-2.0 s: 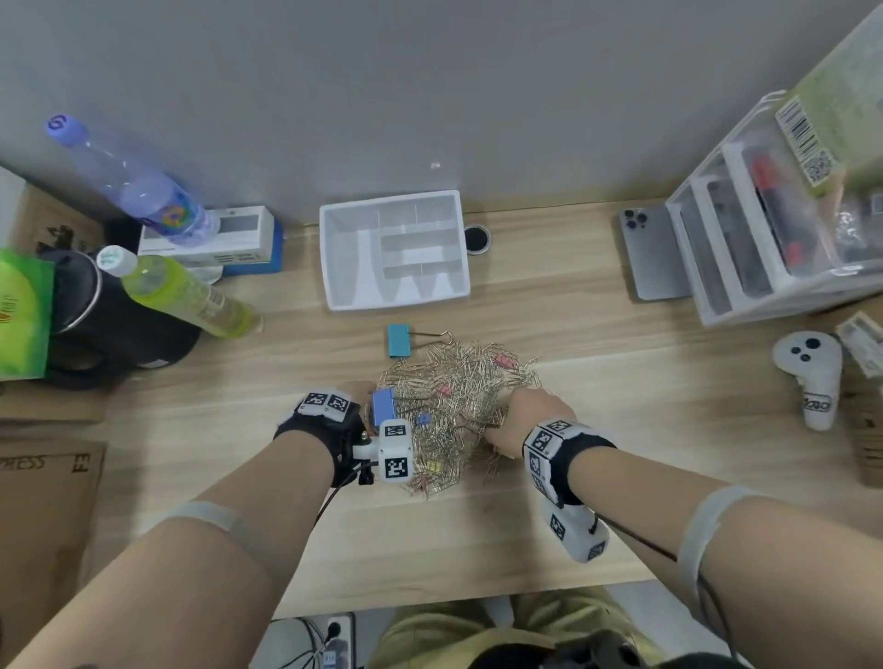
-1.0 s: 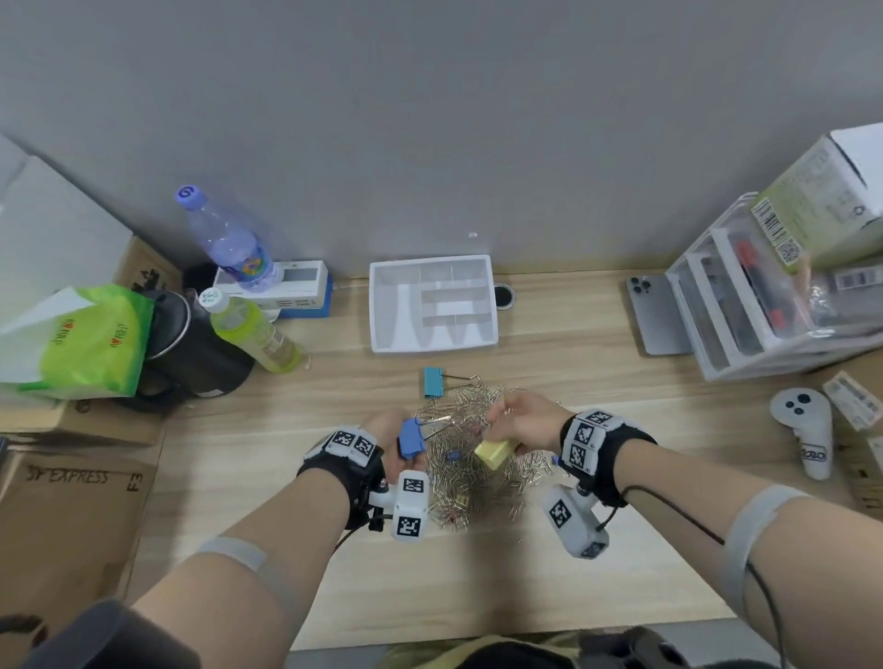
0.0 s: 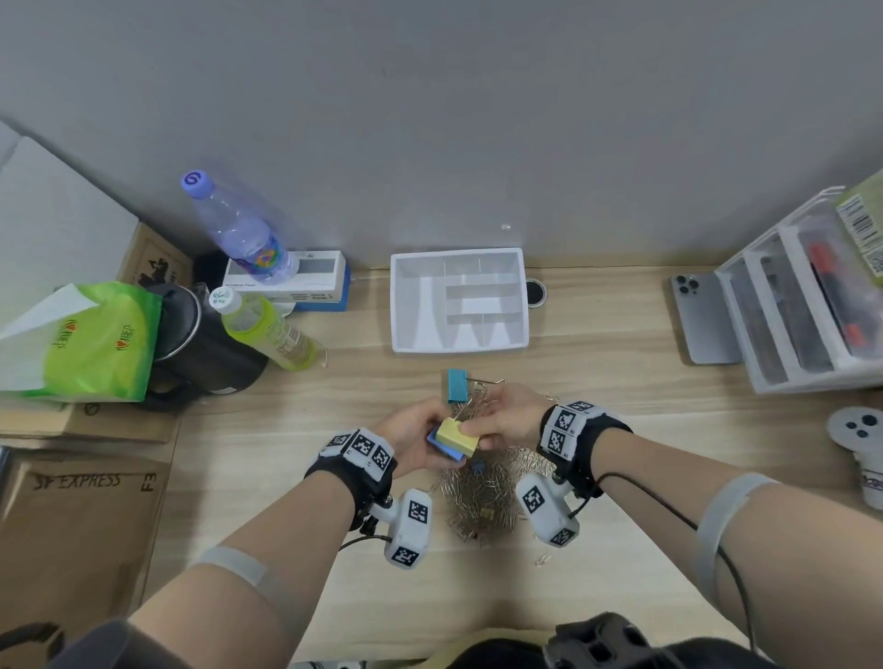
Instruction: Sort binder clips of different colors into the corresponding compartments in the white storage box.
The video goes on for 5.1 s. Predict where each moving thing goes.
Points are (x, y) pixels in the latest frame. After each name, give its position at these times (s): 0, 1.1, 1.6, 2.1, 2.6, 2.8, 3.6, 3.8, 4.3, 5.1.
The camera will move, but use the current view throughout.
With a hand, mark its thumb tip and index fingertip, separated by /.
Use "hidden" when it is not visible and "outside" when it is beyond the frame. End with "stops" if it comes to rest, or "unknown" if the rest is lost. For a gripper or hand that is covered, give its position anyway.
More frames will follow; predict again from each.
large blue binder clip: (444, 446) (404, 417) (425, 373) (446, 332) (465, 293) (464, 296) stops
large yellow binder clip: (458, 436) (401, 401) (441, 315) (473, 306) (465, 310) stops
large teal binder clip: (457, 385) (458, 382) (482, 324) (497, 303) (493, 306) (489, 305) (497, 308) stops
small blue binder clip: hidden hidden (593, 474) (593, 474) (593, 474) (593, 474) (593, 474) (593, 474) (592, 471) (572, 461)
left hand: (458, 419)/(467, 427) (414, 374)/(420, 389) (450, 288)/(451, 290) (482, 286)/(474, 289) (475, 290)/(473, 283) (474, 295)/(470, 285) (437, 407)/(429, 398) (454, 448)/(444, 439) (483, 492)/(470, 486) (484, 467)/(481, 468)
right hand: (461, 432)/(464, 411) (476, 391)/(479, 388) (505, 341)/(498, 333) (512, 301)/(512, 311) (510, 299)/(507, 304) (506, 295)/(503, 289) (564, 377)/(562, 373) (590, 424)/(590, 421) (593, 478)/(598, 474) (587, 467)/(584, 467)

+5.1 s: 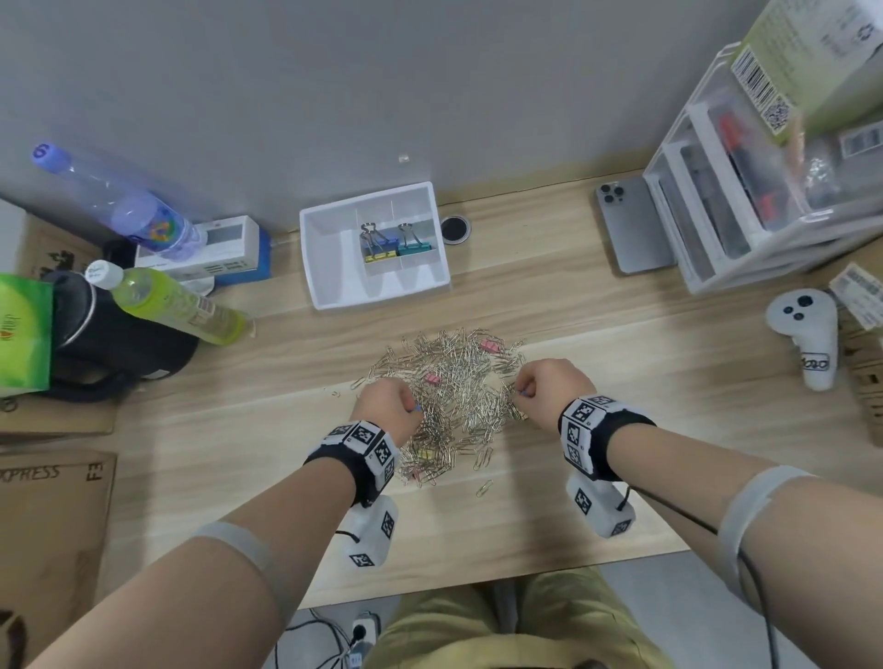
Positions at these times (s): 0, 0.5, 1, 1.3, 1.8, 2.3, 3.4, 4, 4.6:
small blue binder clip: (498, 389) (478, 383) (408, 399) hidden hidden hidden hidden hidden hidden
small yellow binder clip: (426, 454) (426, 454) (426, 454) (426, 454) (432, 441) (439, 427) (429, 395) (432, 327) (436, 264)
small yellow binder clip: (528, 407) (528, 407) (528, 407) (528, 407) (511, 419) (483, 415) hidden (473, 373) (438, 262)
left hand: (415, 409)/(412, 410) (420, 385)/(417, 383) (423, 373)/(421, 390) (417, 421)/(395, 433) (433, 453)/(426, 448) (430, 418)/(408, 430) (423, 401)/(422, 402) (400, 379)/(392, 402) (372, 285)/(368, 283)
right hand: (517, 393)/(514, 394) (488, 377)/(491, 383) (451, 363)/(454, 368) (520, 405)/(530, 398) (516, 415)/(509, 411) (476, 408)/(469, 414) (426, 383)/(433, 395) (458, 368)/(449, 378) (433, 269)/(421, 265)

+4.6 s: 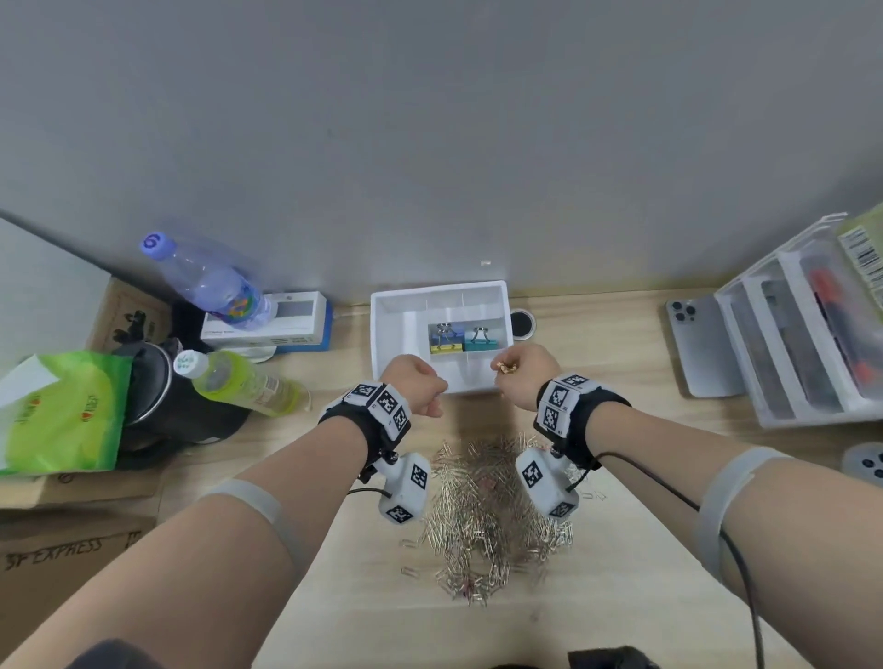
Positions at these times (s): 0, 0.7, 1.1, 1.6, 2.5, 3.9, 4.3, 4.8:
small yellow binder clip: (505, 367) (489, 367) (481, 367) stops
small yellow binder clip: (509, 368) (491, 375) (482, 379) stops
small pink binder clip: (551, 456) (551, 456) (551, 456) (549, 471) hidden (563, 512) (525, 513) (523, 475)
small pink binder clip: (489, 484) (489, 484) (489, 484) (489, 484) (482, 493) hidden (506, 508) (513, 461)
left hand: (441, 385)/(436, 380) (445, 376)/(442, 356) (438, 407)/(447, 411) (468, 507)/(474, 483) (485, 490)/(475, 501) (481, 585)/(465, 588) (508, 511)/(506, 524) (507, 481)/(517, 459)
right hand: (506, 377)/(492, 370) (494, 376)/(479, 358) (532, 400)/(518, 391) (546, 497)/(544, 467) (543, 488)/(543, 497) (547, 503)/(549, 515) (516, 489)/(509, 510) (514, 445)/(506, 463)

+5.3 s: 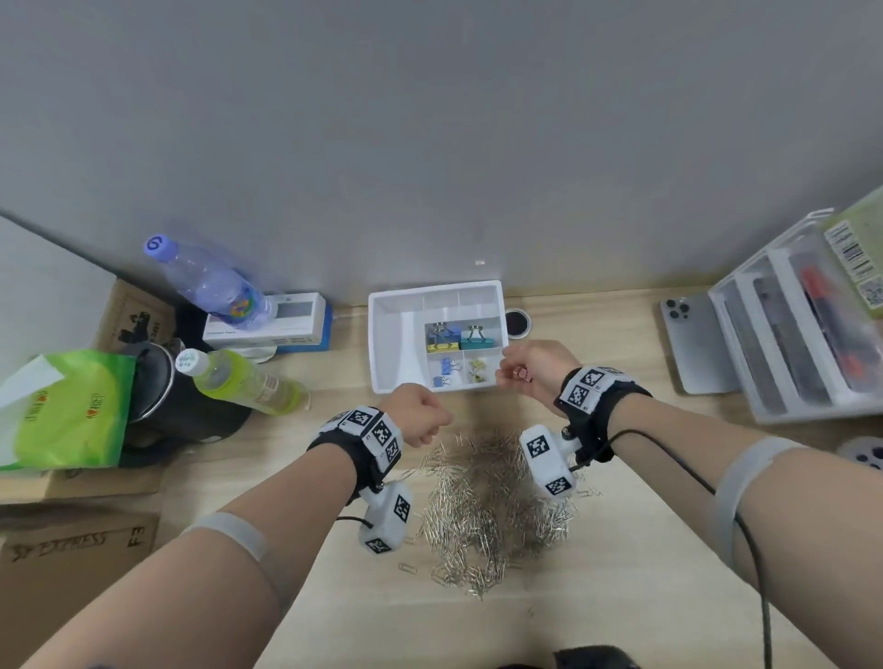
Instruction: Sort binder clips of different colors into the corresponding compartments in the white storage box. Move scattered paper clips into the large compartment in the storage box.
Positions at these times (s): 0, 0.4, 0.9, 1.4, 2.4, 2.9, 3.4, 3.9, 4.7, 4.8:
small pink binder clip: (519, 372) (504, 353) (487, 332) (471, 312) stops
pile of silver paper clips: (487, 508) (487, 508) (487, 508) (487, 508) (479, 529) (481, 541) (492, 531) (485, 540) (489, 530) (496, 529)
left hand: (448, 417)/(444, 419) (425, 419)/(419, 423) (416, 424)/(411, 424) (415, 460)/(388, 433) (406, 491)/(375, 472) (453, 528)/(454, 495) (468, 499)/(452, 457) (457, 496)/(451, 474) (439, 540)/(425, 502) (439, 538)/(424, 490)
right hand: (506, 370)/(506, 364) (477, 306)/(474, 295) (465, 300)/(469, 292) (534, 400)/(531, 389) (492, 475)/(480, 430) (487, 513)/(453, 478) (507, 481)/(505, 430) (492, 482)/(482, 446) (531, 483)/(523, 444) (561, 483)/(560, 440)

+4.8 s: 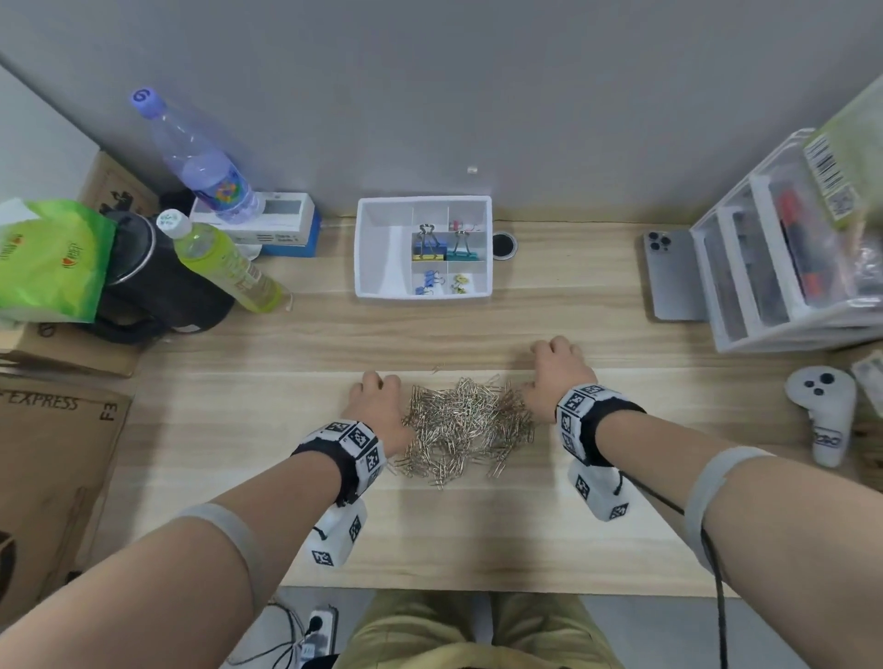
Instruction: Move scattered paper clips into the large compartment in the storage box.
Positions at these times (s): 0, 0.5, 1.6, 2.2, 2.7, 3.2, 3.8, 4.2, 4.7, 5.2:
white storage box: (424, 247) (424, 247) (424, 247) (424, 247) (424, 247) (420, 247) (365, 316) (344, 385) (341, 412) (359, 403)
left hand: (408, 429)/(398, 388) (436, 448)/(421, 389) (390, 497)/(385, 464) (394, 447)/(397, 436) (366, 369)/(356, 353) (349, 326)/(337, 314) (312, 346)/(294, 337) (275, 407)/(256, 396) (277, 449)/(281, 455) (299, 443)/(303, 452)
right hand: (530, 387)/(533, 350) (515, 422)/(504, 378) (528, 466)/(526, 407) (483, 433)/(491, 384) (467, 346)/(464, 302) (466, 319)/(462, 290) (446, 351)/(434, 329) (429, 386)/(404, 363) (483, 462)/(469, 372) (457, 446)/(449, 391)

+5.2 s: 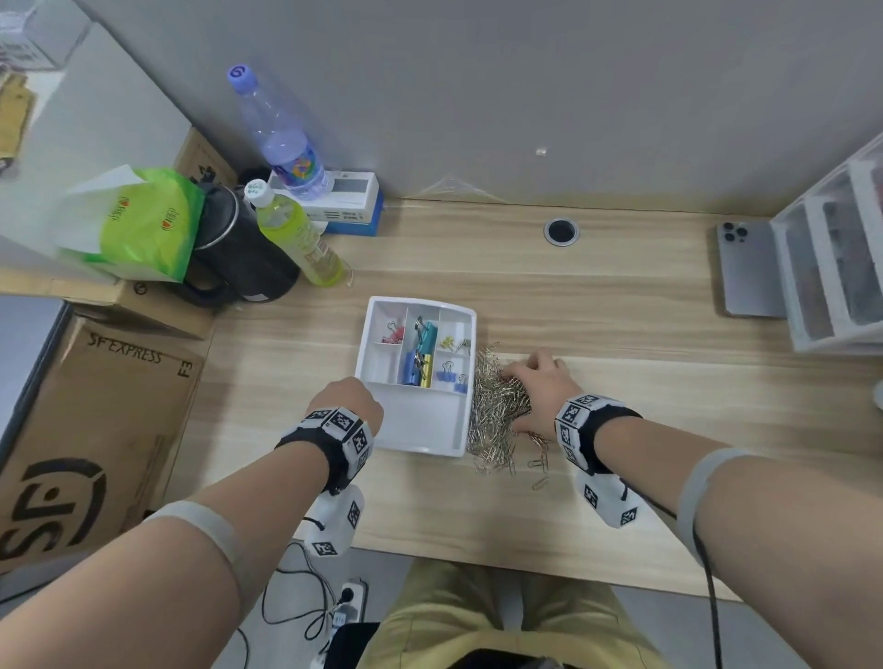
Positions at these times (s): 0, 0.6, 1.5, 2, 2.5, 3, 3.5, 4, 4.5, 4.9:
pile of silver paper clips: (497, 411) (501, 414) (514, 416) (505, 395) (518, 412) (515, 416) (515, 414) (515, 416) (509, 413) (495, 413)
handful of silver paper clips: hidden hidden (520, 387) (427, 409) (414, 419) stops
left hand: (358, 410)/(362, 417) (370, 406)/(374, 412) (372, 394)/(370, 401) (367, 397)/(365, 401) (352, 397)/(347, 404) (363, 401)/(353, 410) (366, 402)/(357, 413) (363, 404)/(359, 415) stops
right hand: (509, 427)/(502, 373) (496, 424)/(492, 380) (512, 399)/(504, 383) (435, 419)/(420, 408) (533, 421)/(548, 343) (549, 430)/(535, 381) (581, 447)/(575, 390) (553, 466)/(552, 388) (518, 464)/(534, 386) (487, 451)/(489, 377)

